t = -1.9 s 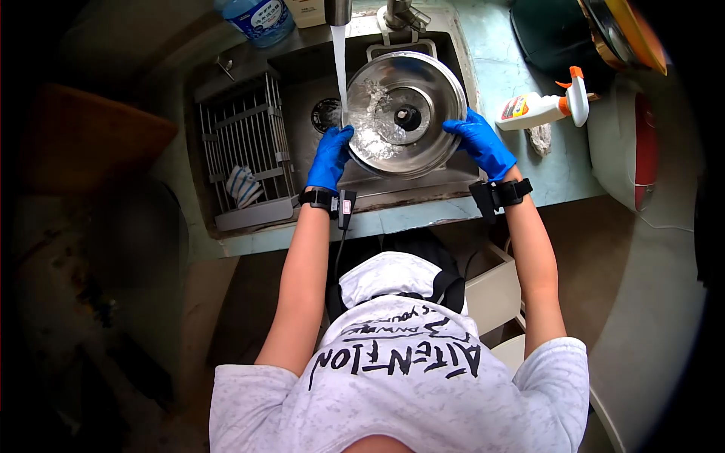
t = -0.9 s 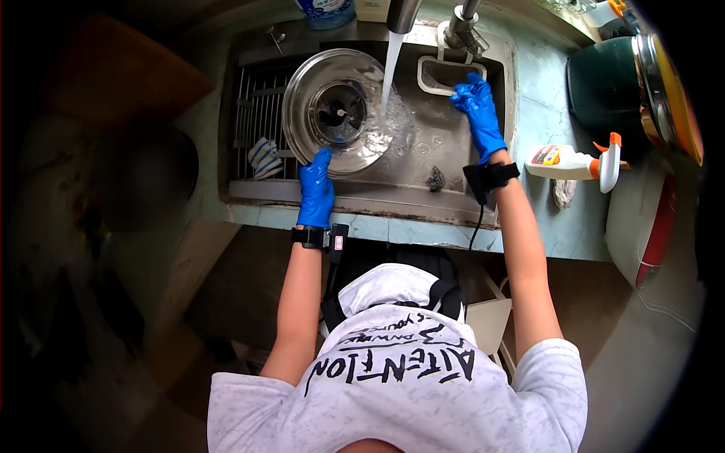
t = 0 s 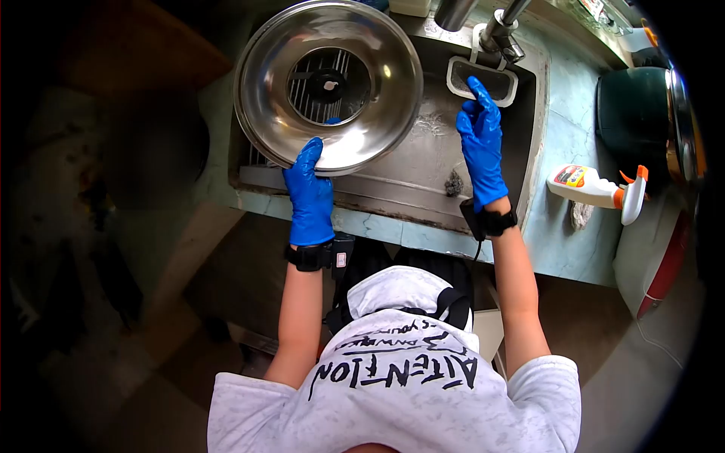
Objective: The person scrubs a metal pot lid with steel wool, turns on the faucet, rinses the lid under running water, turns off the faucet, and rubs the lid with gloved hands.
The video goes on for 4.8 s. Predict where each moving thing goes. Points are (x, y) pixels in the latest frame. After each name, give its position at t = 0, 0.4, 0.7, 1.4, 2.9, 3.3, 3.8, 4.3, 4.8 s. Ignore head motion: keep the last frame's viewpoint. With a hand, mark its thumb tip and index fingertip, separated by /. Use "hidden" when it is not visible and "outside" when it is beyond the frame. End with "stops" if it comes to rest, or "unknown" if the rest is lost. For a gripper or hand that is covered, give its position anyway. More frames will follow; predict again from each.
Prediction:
steel pot lid with glass center: (328, 86) (354, 84) (354, 87) (364, 88) (369, 98) (382, 94) (391, 106) (376, 110) (380, 114)
left hand: (317, 143)/(313, 132) (337, 170)/(333, 151) (335, 180)/(334, 157) (341, 173)/(340, 157) (334, 164)/(341, 149) (341, 158)/(355, 138) (336, 161)/(344, 151) (342, 171)/(342, 156) (346, 187)/(346, 175)
right hand: (466, 110)/(479, 82) (467, 129)/(477, 124) (473, 137)/(481, 141) (473, 139)/(473, 136) (541, 150)/(532, 141) (526, 153)/(523, 143) (509, 133)/(500, 124) (479, 117)/(451, 85) (414, 101)/(376, 73)

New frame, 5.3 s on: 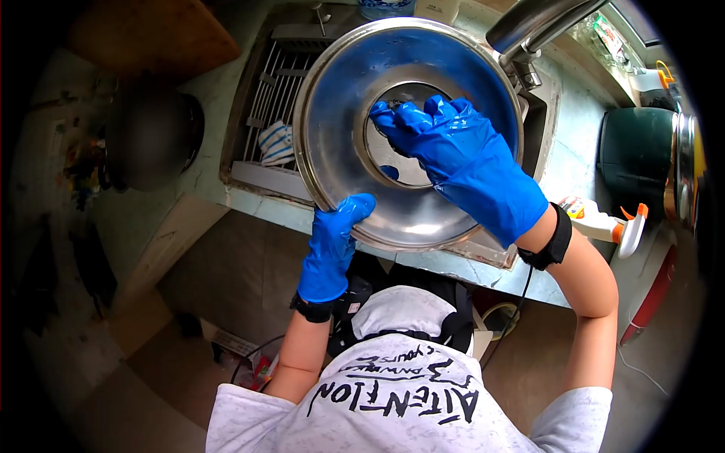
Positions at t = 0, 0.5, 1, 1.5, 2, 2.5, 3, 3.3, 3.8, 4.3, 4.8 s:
steel pot lid with glass center: (408, 134) (388, 124) (369, 119) (400, 114) (426, 134) (438, 139) (443, 136) (441, 131) (441, 130) (392, 118) (390, 118)
steel wool scrubber: hidden hidden hidden hidden (407, 124) (415, 129) (417, 143) (415, 132) (418, 133) (445, 164) (468, 191)
left hand: (361, 207)/(366, 201) (344, 188)/(345, 175) (331, 201)/(326, 177) (336, 181)/(334, 163) (355, 170)/(351, 157) (366, 171)/(355, 157) (369, 168)/(355, 156) (365, 163)/(352, 153) (364, 164)/(353, 154) (338, 166)/(325, 151) (352, 158)/(340, 140)
right hand: (421, 140)/(398, 117) (474, 159)/(440, 137) (442, 201)/(440, 188) (452, 151)/(447, 138) (432, 145)/(414, 132) (431, 147)/(414, 135) (430, 144)/(413, 134) (429, 144)/(412, 134) (432, 140)/(415, 131) (455, 145)/(441, 135) (517, 64)/(533, 58)

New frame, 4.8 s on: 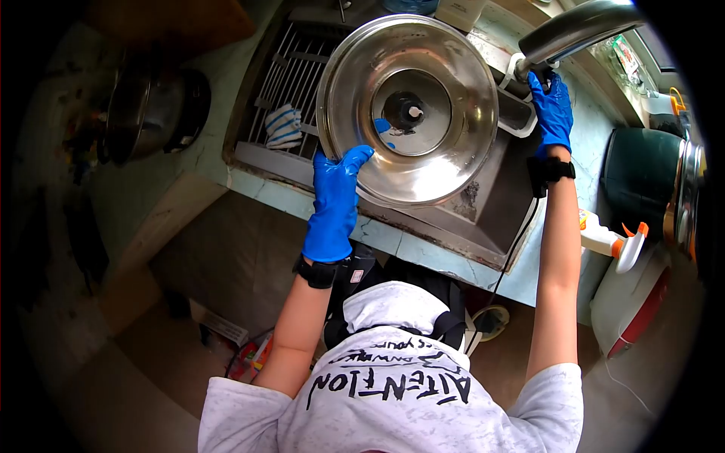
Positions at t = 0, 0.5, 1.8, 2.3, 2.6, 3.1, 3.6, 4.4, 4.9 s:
steel pot lid with glass center: (409, 111) (428, 98) (427, 132) (421, 124) (417, 119) (411, 112) (421, 112) (414, 123) (435, 139)
steel wool scrubber: (470, 194) (470, 194) (470, 194) (470, 194) (470, 194) (470, 194) (470, 194) (465, 174) (461, 160)
left hand: (367, 148)/(355, 128) (370, 146)/(369, 131) (409, 128)/(409, 99) unknown

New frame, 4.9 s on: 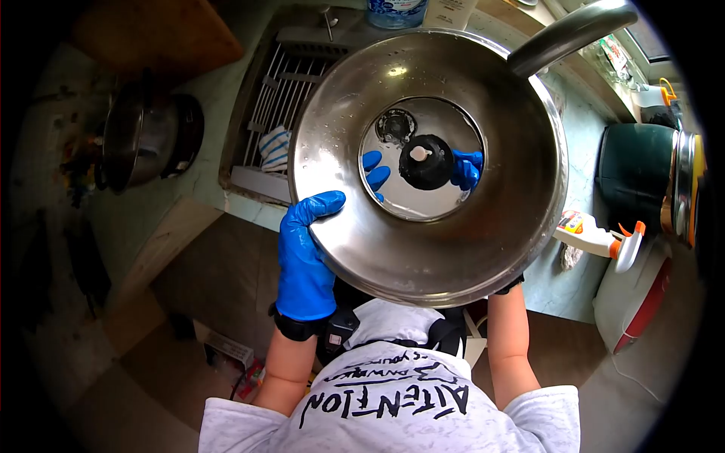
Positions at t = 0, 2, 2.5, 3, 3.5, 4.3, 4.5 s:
steel pot lid with glass center: (426, 163) (369, 176) (374, 174) (384, 178) (387, 184) (390, 179) (390, 178)
steel wool scrubber: (455, 172) (447, 183) (424, 201) (427, 203) hidden hidden hidden
left hand: (339, 199)/(357, 151) (287, 258)/(279, 241) (287, 252)/(283, 237) (293, 248)/(297, 234) (300, 245)/(276, 202) (295, 244)/(275, 209) (296, 244)/(277, 210)
right hand: (495, 199)/(482, 184) (479, 220)/(461, 207) (451, 238)/(445, 224) (477, 235)/(465, 221) unknown

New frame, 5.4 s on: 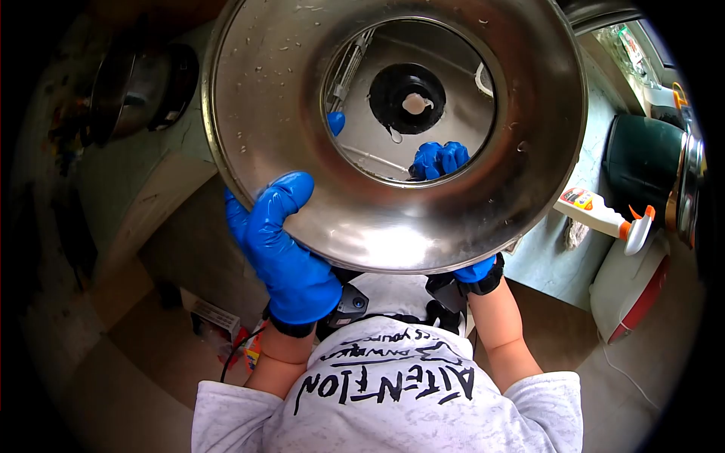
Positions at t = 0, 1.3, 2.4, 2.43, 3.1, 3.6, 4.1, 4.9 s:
steel pot lid with glass center: (403, 102) (410, 79) (395, 89) (394, 88) (467, 140) (469, 134) (475, 156) (458, 89)
steel wool scrubber: hidden (399, 145) (444, 136) (444, 135) hidden hidden hidden hidden
left hand: (294, 187)/(273, 157) (318, 159)/(284, 125) (297, 165)/(262, 133) (297, 165)/(262, 131) (416, 161)/(462, 158) (389, 128)/(376, 78) (382, 116)/(360, 78) (404, 144)/(402, 124)

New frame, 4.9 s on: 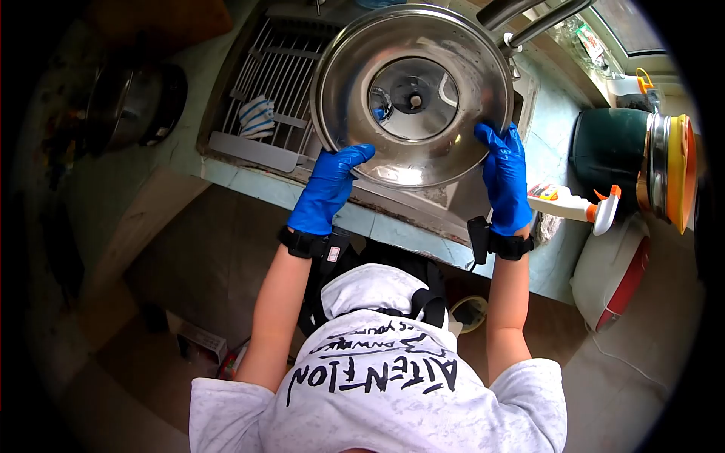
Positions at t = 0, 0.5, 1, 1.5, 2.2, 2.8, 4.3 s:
steel pot lid with glass center: (412, 97) (385, 85) (377, 86) (366, 91) (368, 96) (370, 98) (383, 87)
left hand: (367, 149)/(365, 133) (355, 148)/(351, 131) (346, 150)/(344, 132) (340, 153)/(334, 135) (346, 150)/(345, 138) (357, 147)/(346, 124) (345, 151)/(346, 138)
right hand: (486, 126)/(493, 108) (404, 140)/(399, 123) (359, 132)/(361, 121) (370, 134)/(359, 121) (397, 100)/(390, 77) (391, 118)/(362, 92) (442, 160)/(437, 120)

